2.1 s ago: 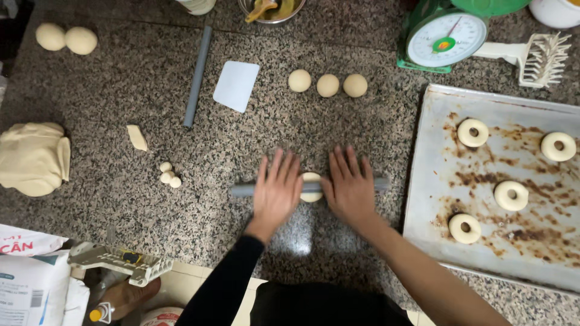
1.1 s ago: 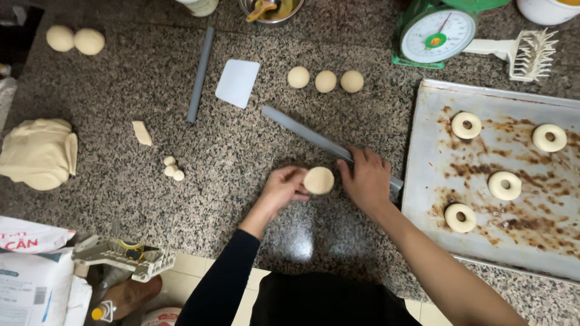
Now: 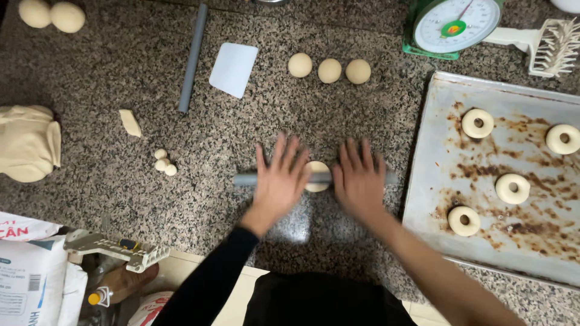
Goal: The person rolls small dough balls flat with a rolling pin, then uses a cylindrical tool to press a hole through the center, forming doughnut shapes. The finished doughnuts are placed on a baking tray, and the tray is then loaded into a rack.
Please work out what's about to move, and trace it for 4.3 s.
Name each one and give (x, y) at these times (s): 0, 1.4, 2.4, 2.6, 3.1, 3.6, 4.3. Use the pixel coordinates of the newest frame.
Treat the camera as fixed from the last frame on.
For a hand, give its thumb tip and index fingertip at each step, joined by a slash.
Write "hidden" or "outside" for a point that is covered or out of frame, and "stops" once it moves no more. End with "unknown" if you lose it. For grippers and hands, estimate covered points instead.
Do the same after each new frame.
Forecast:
thick grey pipe rolling pin: (314, 178) (318, 184) (306, 198) (310, 192) (314, 191) (312, 194) (314, 189)
left hand: (307, 172)/(300, 145) (301, 181)/(296, 158) (324, 192)/(310, 220) (330, 183)/(316, 213) (334, 183)/(320, 213) (340, 192)/(328, 212) (344, 162)/(342, 177)
right hand: (337, 166)/(345, 144) (341, 180)/(348, 156) (277, 183)/(294, 184) (280, 181)/(300, 186) (283, 182)/(302, 188) (281, 190)/(301, 195) (291, 175)/(289, 172)

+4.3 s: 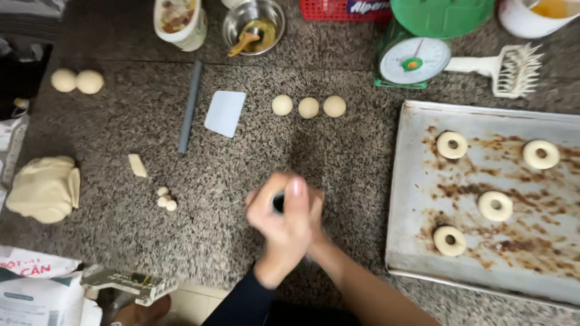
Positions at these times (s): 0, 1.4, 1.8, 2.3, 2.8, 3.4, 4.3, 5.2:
thick grey pipe rolling pin: (282, 205) (318, 185) (320, 176) stops
round piece of doughnut dough: (305, 205) (305, 205) (297, 199) (301, 200) (302, 213) (434, 239) (567, 274) (573, 301)
left hand: (299, 178)/(306, 194) (178, 188)/(174, 187) (243, 197)/(244, 190) (298, 200)/(297, 191) (301, 213)/(302, 201) (422, 229)/(417, 213) (515, 278)/(521, 256) (304, 252)/(289, 231)
right hand: (273, 199)/(274, 199) (311, 190)/(314, 170) (312, 197)/(315, 190) (307, 199)/(312, 190) (311, 215)/(308, 206) (439, 235)/(437, 219) (559, 290)/(558, 272) (405, 218)/(401, 195)

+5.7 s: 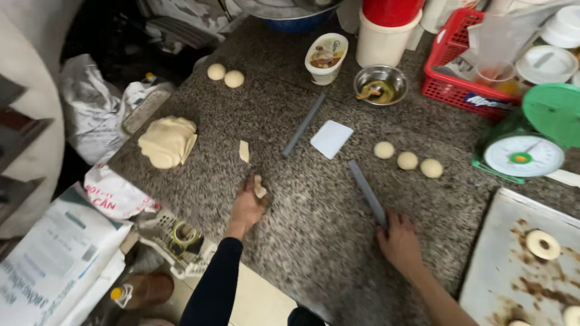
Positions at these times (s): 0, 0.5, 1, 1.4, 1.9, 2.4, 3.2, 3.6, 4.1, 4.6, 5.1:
thick grey pipe rolling pin: (377, 208) (320, 180) (311, 175) (293, 181) (280, 197) (283, 218) (253, 217) (251, 214) (251, 219) (242, 200) (209, 161)
bunch of small dough scraps: (259, 187) (245, 149) (229, 137) (215, 126) stops
left hand: (265, 197)/(253, 174) (255, 156)/(251, 147) (235, 132)/(229, 128) (187, 157)/(176, 148) (202, 206)/(203, 212) (195, 229)/(199, 227) (222, 257)/(224, 257) (229, 241)/(233, 241) (205, 256)/(212, 253) (238, 246)/(241, 219) (211, 200)/(202, 171)
right hand: (378, 228)/(389, 210) (317, 188)/(327, 176) (308, 181)/(317, 172) (292, 189)/(297, 181) (280, 203)/(284, 197) (282, 221)/(289, 215) (256, 228)/(272, 207) (256, 226)/(273, 205) (252, 221)/(272, 206) (242, 211)/(254, 205) (275, 163)/(278, 162)

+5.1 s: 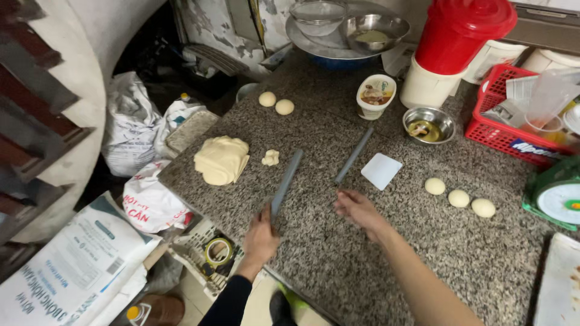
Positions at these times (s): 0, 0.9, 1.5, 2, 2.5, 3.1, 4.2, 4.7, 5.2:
thick grey pipe rolling pin: (282, 192) (303, 145) stops
stained metal baking tray: (560, 283) (560, 283) outside outside outside outside outside outside outside
left hand: (274, 229)/(266, 201) (383, 188)/(392, 175) (502, 284)/(501, 266) (512, 282)/(492, 277) (563, 302)/(542, 305) outside outside outside outside
right hand: (341, 195)/(339, 195) (451, 246)/(446, 243) outside outside outside outside outside outside outside

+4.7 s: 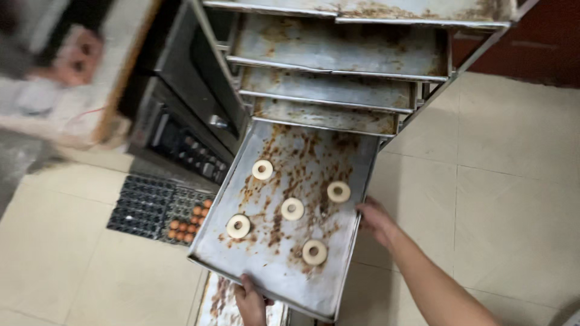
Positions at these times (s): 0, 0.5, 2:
stained metal baking tray: (288, 213) (272, 103) hidden
left hand: (246, 275)/(248, 275) (269, 129)/(261, 126) outside
right hand: (356, 206)/(353, 199) (361, 131)/(355, 125) outside

